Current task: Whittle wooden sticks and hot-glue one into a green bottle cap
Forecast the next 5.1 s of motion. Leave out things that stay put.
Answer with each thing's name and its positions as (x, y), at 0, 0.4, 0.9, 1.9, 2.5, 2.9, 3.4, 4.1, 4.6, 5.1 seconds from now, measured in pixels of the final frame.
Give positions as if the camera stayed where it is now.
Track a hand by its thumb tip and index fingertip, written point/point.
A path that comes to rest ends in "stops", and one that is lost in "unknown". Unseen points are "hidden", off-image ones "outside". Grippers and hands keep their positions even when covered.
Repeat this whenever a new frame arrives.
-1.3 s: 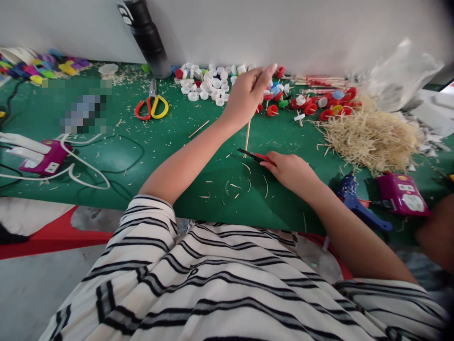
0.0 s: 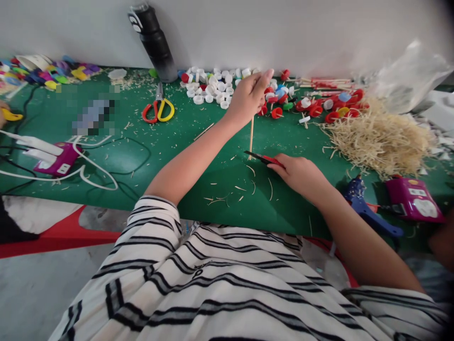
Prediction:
thin wooden stick: (253, 124) (255, 127) (252, 124) (254, 123) (255, 128) (250, 124) (249, 134) (249, 130) (250, 128) (251, 123)
red and black utility knife: (271, 162) (273, 149) (270, 162) (276, 155) (271, 153) (273, 159) (269, 158) (268, 165) (275, 167) (268, 155)
left hand: (277, 66)/(259, 91) (290, 64)/(271, 93) (280, 61)/(264, 91) (281, 62)/(268, 92) (282, 64)/(267, 95) (272, 64)/(257, 95) (253, 75)/(258, 98) (264, 65)/(256, 99) (271, 69)/(259, 95) (278, 67)/(261, 99)

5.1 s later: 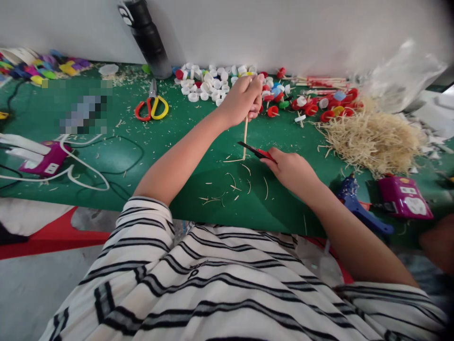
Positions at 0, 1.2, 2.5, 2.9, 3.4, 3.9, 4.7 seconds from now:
thin wooden stick: (246, 122) (246, 121) (247, 122) (247, 122) (253, 130) (253, 131) (252, 138)
red and black utility knife: (264, 154) (269, 165) (266, 166) (264, 166) (271, 170) (276, 169) (270, 151)
left hand: (273, 65)/(256, 98) (271, 67)/(255, 96) (270, 67)/(256, 101) (271, 68)/(258, 96) (278, 76)/(274, 103) (276, 75)/(263, 99) (291, 82)/(260, 102)
right hand: (263, 160)/(269, 161) (267, 170)/(275, 174) (261, 168)/(269, 171) (261, 169)/(269, 171) (269, 174)/(276, 178) (272, 173)/(277, 176) (273, 157)/(263, 141)

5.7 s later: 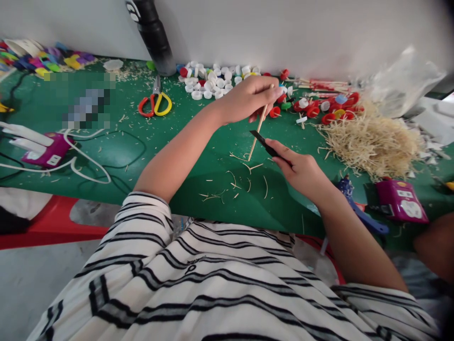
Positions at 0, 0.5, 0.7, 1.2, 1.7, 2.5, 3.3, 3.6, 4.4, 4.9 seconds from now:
thin wooden stick: (260, 123) (258, 122) (256, 122) (252, 122) (249, 119) (240, 119) (245, 122) (242, 122) (247, 122) (246, 121)
red and black utility knife: (272, 152) (273, 154) (273, 154) (267, 151) (264, 150) (260, 153) (264, 161) (263, 169) (263, 151) (263, 158)
left hand: (283, 87)/(268, 106) (274, 88)/(264, 108) (272, 87)/(264, 107) (271, 86)/(261, 109) (266, 86)/(258, 107) (246, 85)/(243, 107) (255, 87)/(247, 109) (251, 87)/(246, 108) (260, 85)/(251, 109) (257, 85)/(249, 108)
right hand: (274, 158)/(265, 139) (276, 161)/(267, 142) (276, 162)/(268, 142) (270, 157)/(260, 139) (267, 157)/(258, 138) (265, 160)/(254, 142) (268, 169)/(259, 151) (267, 174)/(255, 159) (266, 156)/(257, 139) (266, 164)/(257, 147)

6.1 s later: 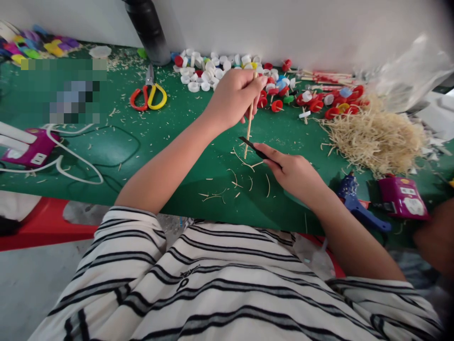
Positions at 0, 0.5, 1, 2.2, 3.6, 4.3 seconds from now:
thin wooden stick: (250, 116) (246, 124) (252, 116) (249, 112) (254, 129) (255, 114)
left hand: (267, 76)/(258, 105) (248, 87)/(245, 108) (275, 73)/(262, 108) (266, 70)/(253, 100) (280, 81)/(263, 114) (281, 77)/(261, 107)

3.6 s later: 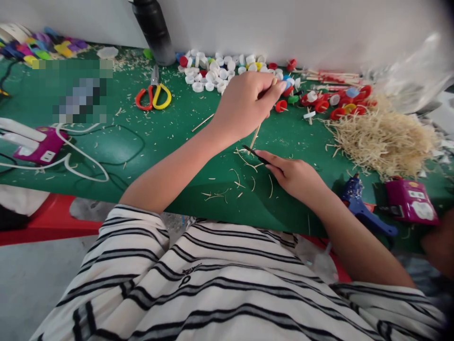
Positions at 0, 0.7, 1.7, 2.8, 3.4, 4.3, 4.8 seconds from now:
thin wooden stick: (258, 129) (260, 114) (259, 133) (252, 121) (252, 121) (253, 117) (253, 115)
red and black utility knife: (265, 161) (267, 162) (266, 162) (266, 166) (267, 167) (272, 149) (266, 162)
left hand: (286, 81)/(268, 114) (287, 77)/(265, 108) (288, 82)/(270, 115) (272, 81)/(259, 109) (270, 81)/(260, 105) stops
right hand: (269, 165)/(257, 151) (270, 165)/(258, 151) (270, 166)/(257, 152) (269, 170)/(258, 156) (271, 170)/(257, 158) (275, 155)/(265, 139) (269, 164)/(257, 151)

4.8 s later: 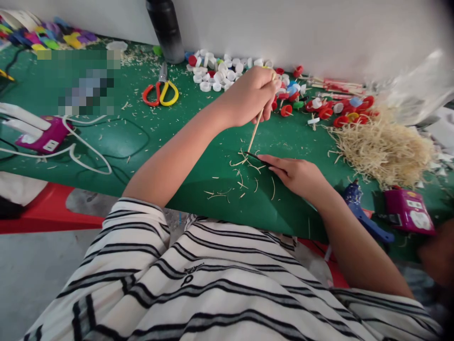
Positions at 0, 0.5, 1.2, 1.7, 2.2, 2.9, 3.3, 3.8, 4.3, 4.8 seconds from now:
red and black utility knife: (268, 164) (271, 154) (271, 156) (270, 161) (270, 158) (269, 166) (269, 157) (271, 156) (270, 156) (269, 160)
right hand: (272, 166)/(260, 153) (274, 159)/(264, 143) (274, 160)/(264, 145) (273, 165)/(262, 150) (274, 163)/(262, 149) (272, 169)/(258, 156) (273, 161)/(262, 145) (275, 161)/(262, 145) (273, 162)/(263, 145) (273, 164)/(260, 149)

